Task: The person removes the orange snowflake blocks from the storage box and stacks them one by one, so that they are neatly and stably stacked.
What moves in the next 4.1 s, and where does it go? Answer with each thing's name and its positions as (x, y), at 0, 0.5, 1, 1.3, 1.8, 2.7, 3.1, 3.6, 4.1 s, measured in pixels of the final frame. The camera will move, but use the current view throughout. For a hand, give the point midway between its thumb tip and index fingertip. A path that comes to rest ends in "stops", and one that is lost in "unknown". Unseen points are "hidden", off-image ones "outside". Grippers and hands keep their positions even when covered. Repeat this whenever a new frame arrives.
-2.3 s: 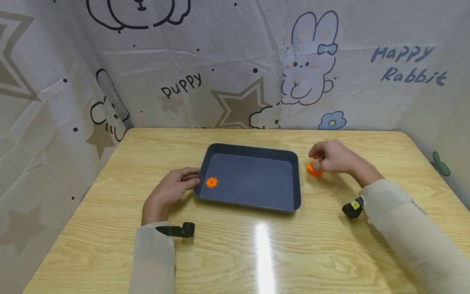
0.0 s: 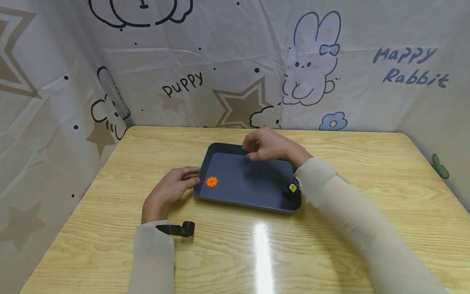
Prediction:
right hand: (245, 154) (234, 158) (224, 167) (218, 171) (215, 176) stops

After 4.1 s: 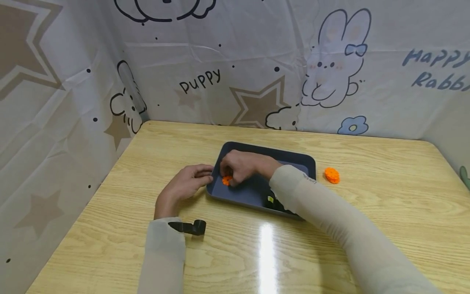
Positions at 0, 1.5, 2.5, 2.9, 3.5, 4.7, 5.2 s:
orange snowflake block: (228, 180) (233, 173) (254, 164) (264, 162) (280, 160) (305, 159) (314, 162)
right hand: (227, 179) (234, 172) (253, 165) (264, 164) (279, 161) (304, 159) (314, 162)

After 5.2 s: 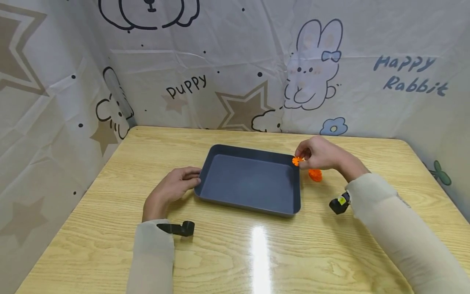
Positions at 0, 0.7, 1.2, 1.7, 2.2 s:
orange snowflake block: (297, 161) (310, 166) (313, 169) (314, 170) hidden
right hand: (297, 162) (309, 166) (313, 169) (313, 170) unknown

